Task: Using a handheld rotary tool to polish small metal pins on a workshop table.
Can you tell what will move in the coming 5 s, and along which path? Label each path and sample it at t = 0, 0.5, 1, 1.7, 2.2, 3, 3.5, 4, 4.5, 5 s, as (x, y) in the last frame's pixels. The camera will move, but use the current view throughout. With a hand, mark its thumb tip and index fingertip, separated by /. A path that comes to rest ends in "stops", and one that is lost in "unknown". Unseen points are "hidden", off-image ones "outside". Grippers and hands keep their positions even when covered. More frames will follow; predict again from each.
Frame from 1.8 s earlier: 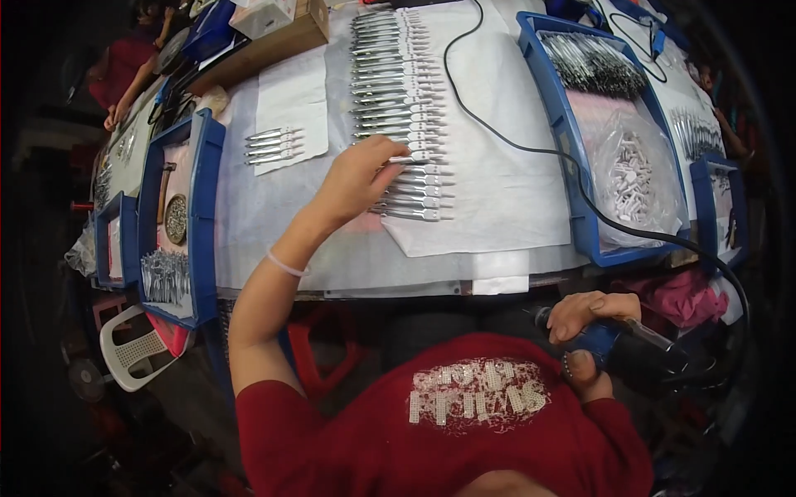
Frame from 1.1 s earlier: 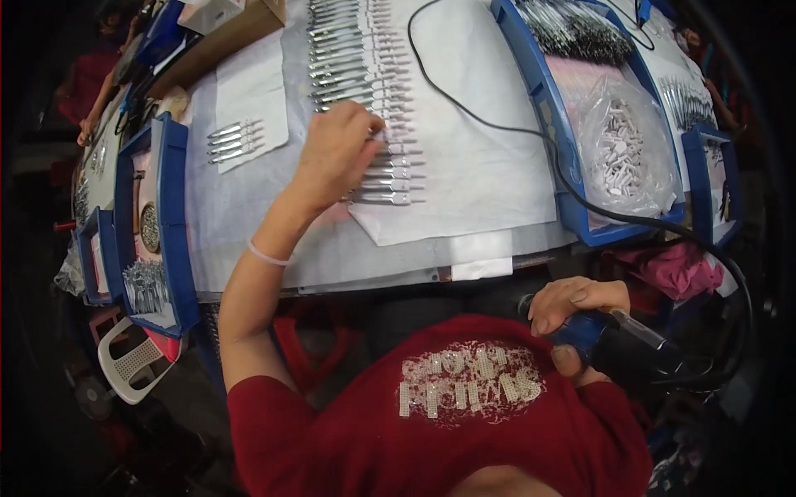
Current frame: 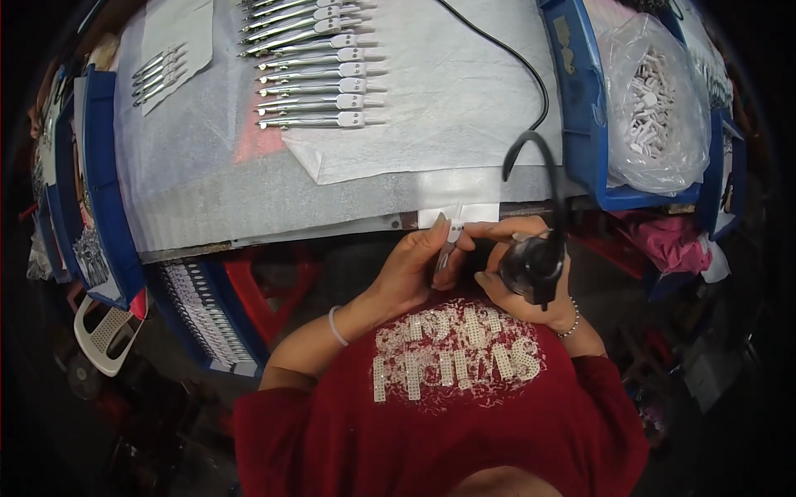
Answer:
black and blue corded rotary tool: (532, 267) (562, 267) (522, 335) (509, 341) (498, 335) (512, 340) (509, 333) (501, 326) (505, 340) (495, 330)
metal drawing compass with white head: (448, 247) (448, 253) (456, 252) (463, 257) stops
left hand: (435, 217)/(468, 248) (446, 225)/(475, 244) (467, 238)/(487, 245) (474, 246)/(494, 250) stops
right hand: (478, 281)/(490, 228) (486, 280)/(495, 223) (491, 404)/(558, 363) (471, 408)/(526, 379) (452, 411)/(506, 363) (470, 411)/(532, 378) (468, 404)/(522, 366) (457, 392)/(509, 354) (465, 404)/(518, 368) (457, 399)/(502, 361)

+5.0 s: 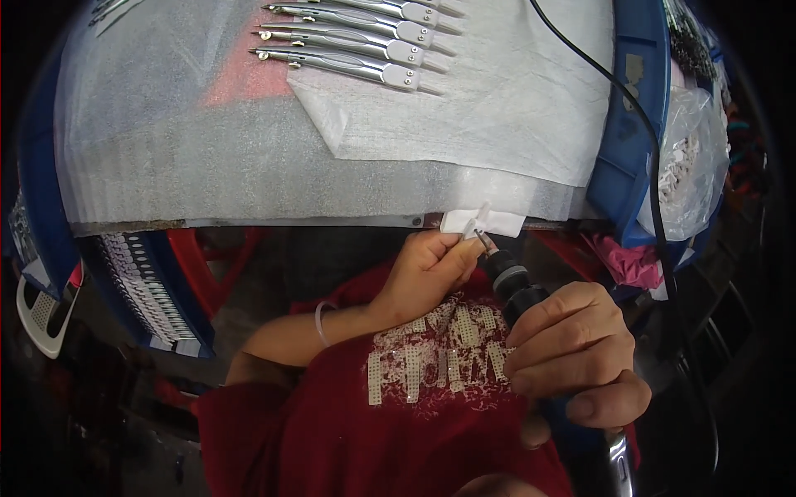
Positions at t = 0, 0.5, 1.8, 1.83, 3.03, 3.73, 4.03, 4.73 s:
black and blue corded rotary tool: (560, 370) (564, 372) (567, 380) (567, 385) (510, 197) (509, 204) (512, 202) (521, 199)
metal drawing compass with white head: (463, 252) (462, 252) (459, 249) (457, 247) (427, 229) hidden hidden hidden
left hand: (477, 244)/(491, 255) (477, 243)/(491, 252) (476, 235)/(487, 252) (475, 234)/(486, 251) (429, 233)/(436, 216) unknown
right hand: (515, 433)/(573, 402) (518, 432)/(587, 403) (518, 427)/(588, 391) (523, 429)/(596, 389) (475, 232)/(486, 191) (475, 229)/(493, 192) (475, 228)/(494, 192) (480, 224)/(499, 179)

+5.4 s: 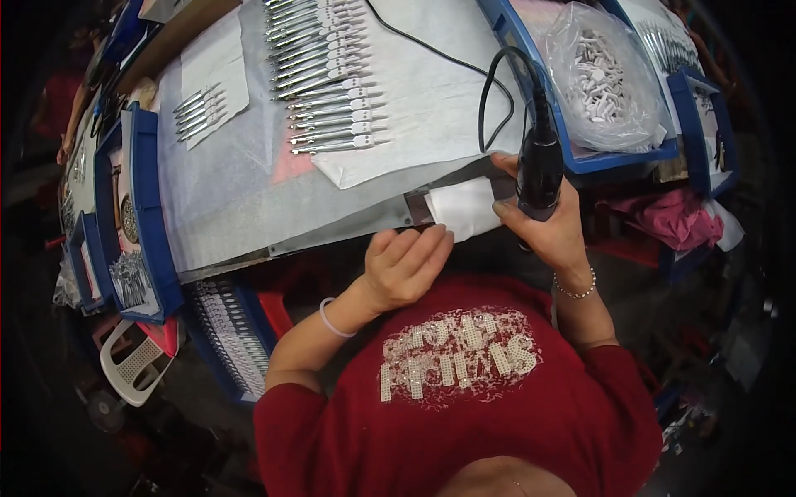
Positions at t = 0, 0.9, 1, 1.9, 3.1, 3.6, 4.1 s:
black and blue corded rotary tool: (539, 171) (551, 189) (548, 177) (522, 218) (604, 257) (632, 251) (602, 231)
left hand: (434, 247)/(442, 233) (438, 241)/(447, 222) (440, 237)/(444, 211) (420, 231)/(428, 220) unknown
right hand: (501, 208)/(509, 161) (509, 217)/(517, 176) (510, 209)/(516, 170) (499, 243)/(501, 203) (571, 256)/(573, 180) (568, 265)/(598, 197) (521, 245)/(546, 189)

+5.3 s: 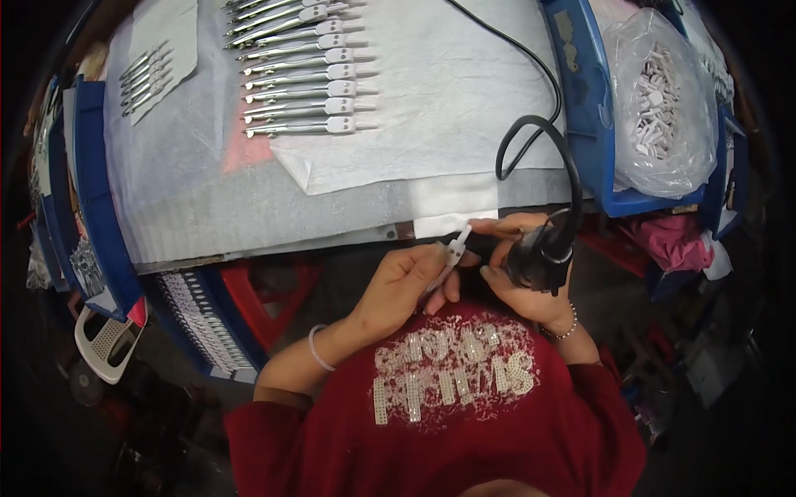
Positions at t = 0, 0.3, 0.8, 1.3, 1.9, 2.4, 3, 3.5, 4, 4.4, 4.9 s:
black and blue corded rotary tool: (540, 258) (543, 271) (598, 300) (522, 369) (502, 361) (487, 353) (506, 365) (516, 372) (506, 367) stops
left hand: (438, 250)/(468, 265) (432, 226)/(469, 250) (445, 236)/(475, 248) (462, 246)/(483, 250) (462, 248)/(482, 262) (468, 253)/(486, 262) (472, 251)/(483, 274) (468, 251)/(488, 262) (474, 257)/(491, 267) (474, 254)/(486, 271) (470, 250)/(485, 269)
right hand: (486, 270)/(501, 226) (482, 281)/(496, 229) (506, 308)/(548, 239) (483, 426)/(557, 405) (460, 422)/(524, 403) (438, 408)/(501, 377) (459, 422)/(521, 396) (467, 426)/(531, 394) (454, 423)/(518, 391) (457, 424)/(511, 390) (458, 427)/(518, 394)

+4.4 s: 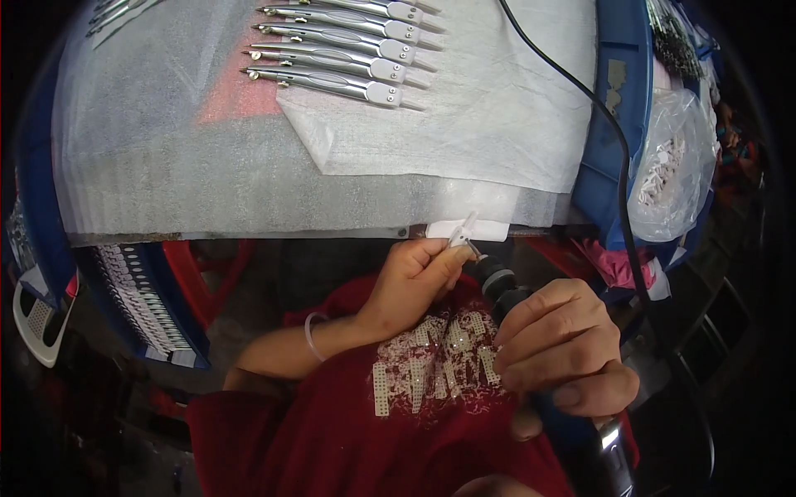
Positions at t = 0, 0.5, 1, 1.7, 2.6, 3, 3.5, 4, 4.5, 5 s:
black and blue corded rotary tool: (552, 379) (552, 378) (545, 378) (556, 358) (629, 303) (616, 251) (619, 270) (604, 270) (592, 280) (568, 320)
metal drawing compass with white head: (449, 256) (447, 256) (447, 257) (438, 252) (426, 260) (408, 250) hidden hidden hidden hidden
left hand: (464, 251)/(471, 268) (462, 248)/(472, 266) (463, 249)/(467, 274) (455, 243)/(466, 255) (433, 223)/(466, 260) (424, 230)/(449, 204) unknown
right hand: (500, 427)/(562, 395) (504, 430)/(573, 398) (497, 439)/(561, 395) (507, 416)/(579, 378) (569, 302)/(601, 230) (546, 251)/(574, 206) (544, 272)/(578, 220) (521, 280)/(564, 222) (507, 290)/(558, 229) (487, 324)/(535, 275)

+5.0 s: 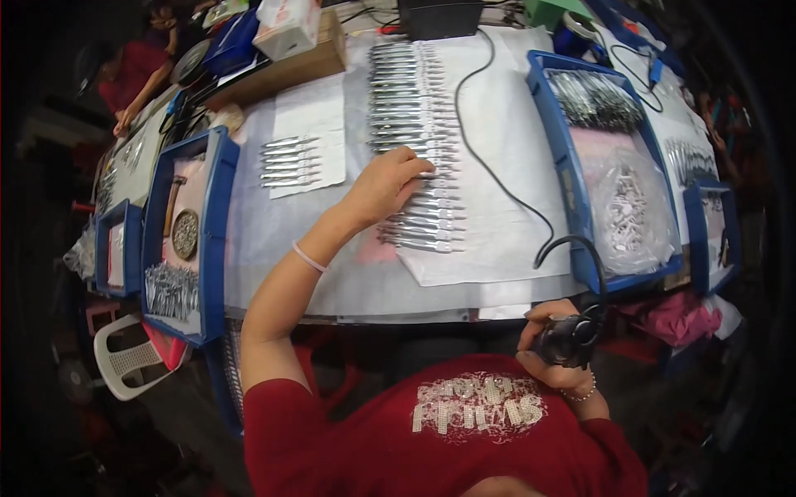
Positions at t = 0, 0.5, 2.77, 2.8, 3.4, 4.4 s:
black and blue corded rotary tool: (567, 340) (560, 338) (564, 359) (559, 359) (537, 353) (531, 352)
metal drawing compass with white head: (420, 174) (419, 173) (498, 337) (499, 336) (501, 337) (505, 340)
left hand: (418, 184)/(429, 173) (423, 183)/(425, 172) (506, 329)/(519, 333) (506, 329)/(519, 333) (508, 329)/(521, 335) (512, 336)/(523, 340)
right hand: (516, 357)/(531, 316) (519, 358)/(534, 317) (554, 405)/(587, 347) (548, 405)/(581, 351) (518, 393)/(548, 354) (511, 389)/(539, 354)

